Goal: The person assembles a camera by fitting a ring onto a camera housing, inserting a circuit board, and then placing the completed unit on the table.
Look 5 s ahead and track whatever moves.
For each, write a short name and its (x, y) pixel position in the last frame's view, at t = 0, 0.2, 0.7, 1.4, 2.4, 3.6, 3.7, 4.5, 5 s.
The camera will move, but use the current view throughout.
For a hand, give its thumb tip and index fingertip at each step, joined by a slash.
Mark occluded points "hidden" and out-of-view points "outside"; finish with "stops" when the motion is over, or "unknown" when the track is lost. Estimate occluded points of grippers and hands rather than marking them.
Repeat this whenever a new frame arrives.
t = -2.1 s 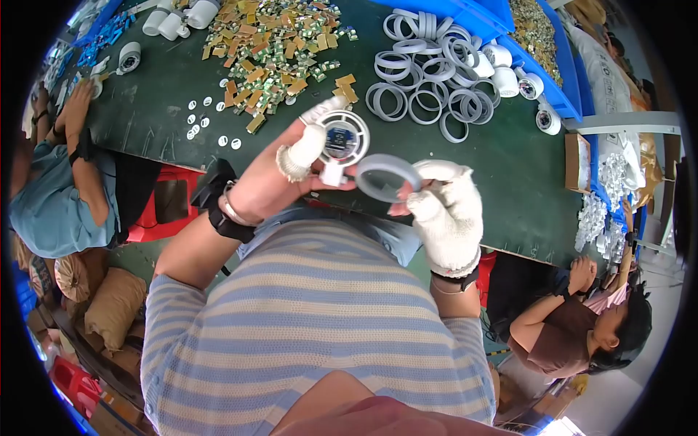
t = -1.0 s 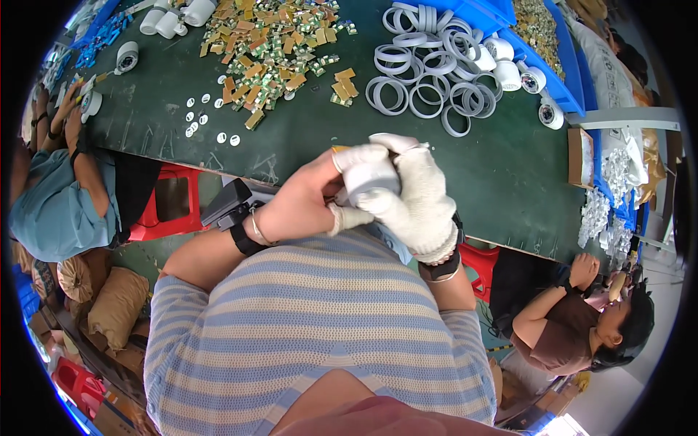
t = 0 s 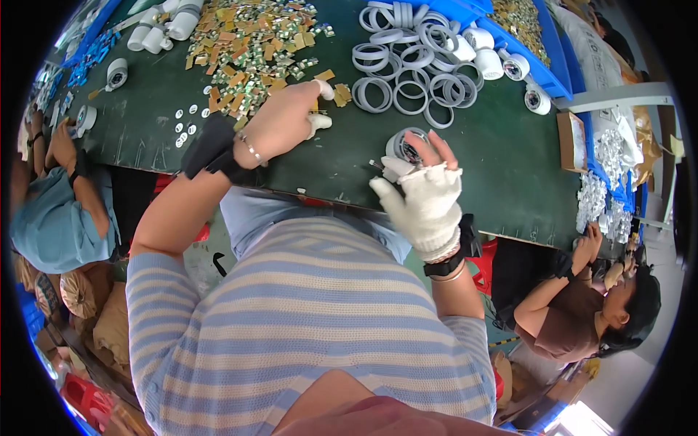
white cylindrical camera housing: (405, 152) (405, 150) (372, 183) (380, 191) (370, 183) (337, 186) (315, 185) (111, 68) (111, 68)
small circuit board: (317, 104) (320, 116) (354, 165) (353, 185) (355, 182) (329, 186) hidden hidden hidden
left hand: (323, 120)/(327, 105) (333, 132)/(335, 117) (339, 169)/(346, 148) (346, 194)/(348, 177) (345, 191)/(346, 174) (318, 191)/(322, 175) (282, 179)/(288, 160) (263, 101)/(267, 65) (301, 91)/(353, 71)
right hand: (385, 183)/(390, 163) (382, 176)/(384, 167) (369, 179)/(373, 175) (368, 193)/(368, 187) (363, 192)/(369, 185) (341, 200)/(344, 187) (339, 198)/(339, 174) outside (219, 13)/(239, 6)

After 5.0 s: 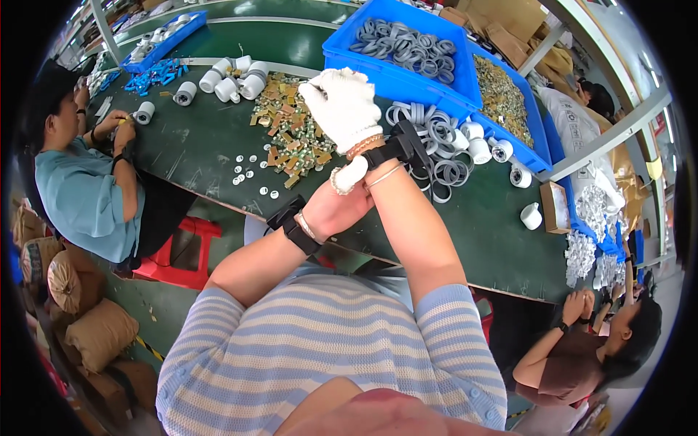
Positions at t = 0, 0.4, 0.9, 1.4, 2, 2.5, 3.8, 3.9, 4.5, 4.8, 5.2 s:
left hand: (354, 158)/(384, 152) (357, 164)/(387, 161) (388, 188)/(401, 173) (397, 201)/(411, 193) (388, 190)/(418, 188) (397, 184)/(410, 177) (419, 193)/(456, 171) (423, 193)/(448, 174) (393, 204)/(423, 203) (410, 223)/(433, 210) (436, 234)/(452, 214)
right hand: (302, 90)/(315, 89) (304, 85)/(305, 95) (332, 97)/(332, 97) (415, 90)/(403, 96) (375, 131)/(355, 125) (354, 136)/(364, 131) (376, 155)/(364, 152) (378, 153)/(363, 149) (404, 144)/(390, 139) (380, 155)/(367, 140) (409, 159)/(414, 152)

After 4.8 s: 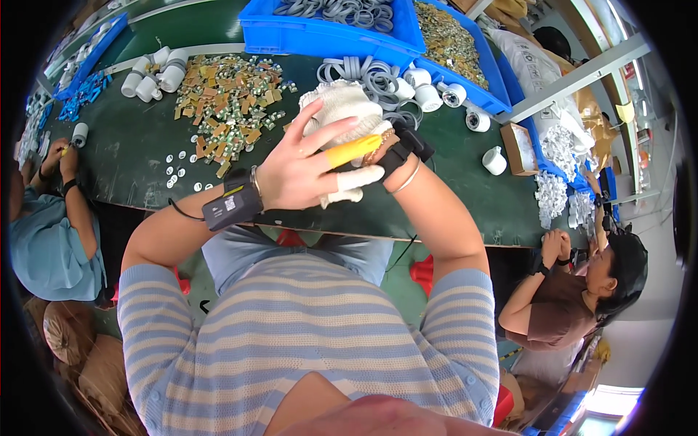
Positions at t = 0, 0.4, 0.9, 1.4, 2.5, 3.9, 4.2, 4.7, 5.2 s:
white cylindrical camera housing: hidden hidden hidden hidden (355, 163) (308, 212) (296, 192) (307, 173) (310, 177)
gray plastic ring: hidden hidden hidden hidden hidden (338, 211) (326, 176) (317, 187) (318, 190)
left hand: (356, 193)/(378, 176) (385, 202)/(401, 179) (412, 186)/(417, 168) (402, 197)/(432, 149) (329, 207)/(330, 154) (293, 223)/(322, 201) (279, 213)/(310, 180) (312, 216)/(302, 150) (317, 223)/(298, 149)
right hand: (314, 121)/(299, 105) (346, 119)/(351, 111) (332, 147)/(336, 139) (346, 168)/(349, 160) (345, 175)/(366, 139) (354, 172)/(327, 170) (330, 204)/(331, 184) (334, 195)/(334, 181) (334, 198)/(336, 183)

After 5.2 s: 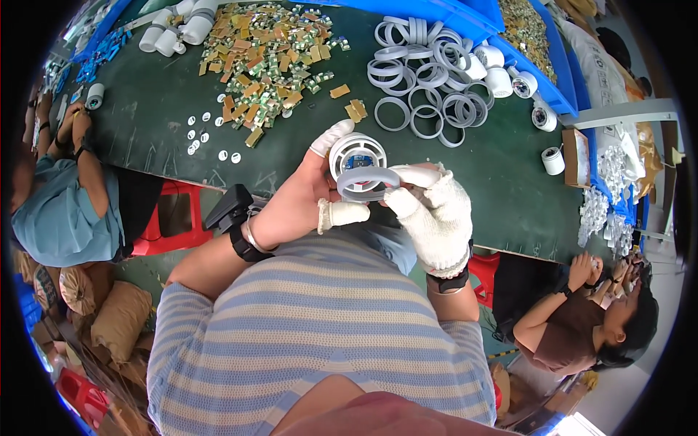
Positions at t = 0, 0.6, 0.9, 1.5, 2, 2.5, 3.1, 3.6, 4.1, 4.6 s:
white cylindrical camera housing: (358, 161) (377, 190) (392, 204) (425, 176) (392, 214) (390, 215) (389, 216) (382, 215) (159, 79) (113, 75)
gray plastic ring: (368, 183) (380, 204) (388, 211) (424, 170) hidden hidden hidden hidden hidden hidden
small circuit board: hidden hidden hidden (357, 105) (373, 180) (368, 180) (370, 188) hidden hidden hidden
left hand: (360, 218)/(346, 123) (374, 232)/(386, 171) (386, 243)/(413, 181) (351, 123)/(360, 109) (358, 186)/(364, 167) (353, 190)/(358, 172) (354, 197)/(360, 181) (356, 201)/(362, 188) (181, 100)/(163, 61) (325, 188)/(332, 146)
right hand: (386, 197)/(390, 177) (362, 220)/(386, 155) (376, 201)/(381, 175) (399, 203)/(403, 191) (389, 191)/(391, 186) (385, 189)/(388, 183) (384, 197)/(388, 189) (373, 201)/(379, 196) (437, 138)/(440, 125) (500, 85)/(511, 81)

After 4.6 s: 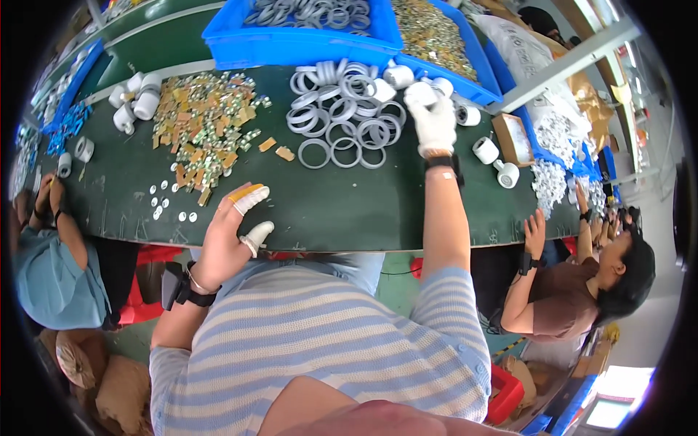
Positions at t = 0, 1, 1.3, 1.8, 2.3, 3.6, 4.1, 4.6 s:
white cylindrical camera housing: (420, 96) (259, 223) (276, 221) (254, 198) (284, 201) (328, 214) (324, 193) (315, 215)
gray plastic ring: (314, 154) (323, 167) (310, 198) (308, 211) (296, 219) (338, 213) (331, 186) hidden
small circuit board: (267, 144) (267, 144) (267, 144) (267, 144) (267, 144) (267, 144) (274, 157) (295, 207)
left hand: (267, 228)/(264, 192) (266, 234)/(263, 187) (270, 237)/(292, 206) (253, 197)/(257, 166) (290, 249)/(277, 172) (294, 207)/(293, 171) (268, 164)/(273, 155) (284, 215)/(291, 203)
right hand: (408, 98)/(419, 92) (325, 193)/(322, 183) (324, 231)/(311, 217) (325, 236)/(311, 231) (316, 228)/(311, 213) (314, 195)/(330, 193) (315, 216)/(315, 210) (312, 215)/(311, 215)

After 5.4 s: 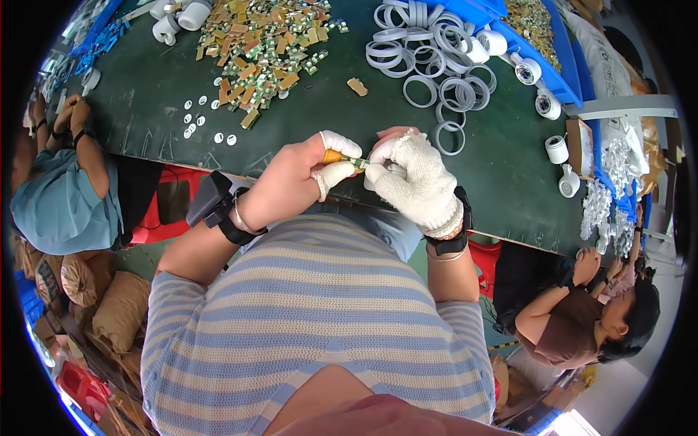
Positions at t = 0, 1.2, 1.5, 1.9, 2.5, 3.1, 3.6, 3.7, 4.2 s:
white cylindrical camera housing: (386, 174) (371, 172) (163, 94) (127, 41) stops
small circuit board: (359, 163) (340, 168) hidden hidden hidden hidden hidden hidden hidden
white cylindrical camera housing: (476, 51) (476, 51) (476, 51) (477, 48) (374, 195) (324, 135) (356, 144) (355, 144) (359, 162)
gray plastic ring: hidden hidden hidden hidden hidden (416, 112) (368, 169) stops
left hand: (345, 174)/(352, 156) (315, 169)/(321, 155) (157, 96)/(154, 79) (261, 129)/(252, 89) (361, 227)/(386, 158) (321, 136)/(326, 101) (353, 203)/(347, 107) (353, 205)/(347, 107) (360, 202)/(360, 125)
right hand: (374, 170)/(377, 166) (363, 172)/(368, 149) (503, 62)/(505, 61) (462, 55)/(475, 37) (387, 199)/(384, 129) (418, 148)/(417, 134) (396, 179)/(394, 155) (394, 179)/(392, 155) (383, 167)/(401, 129)

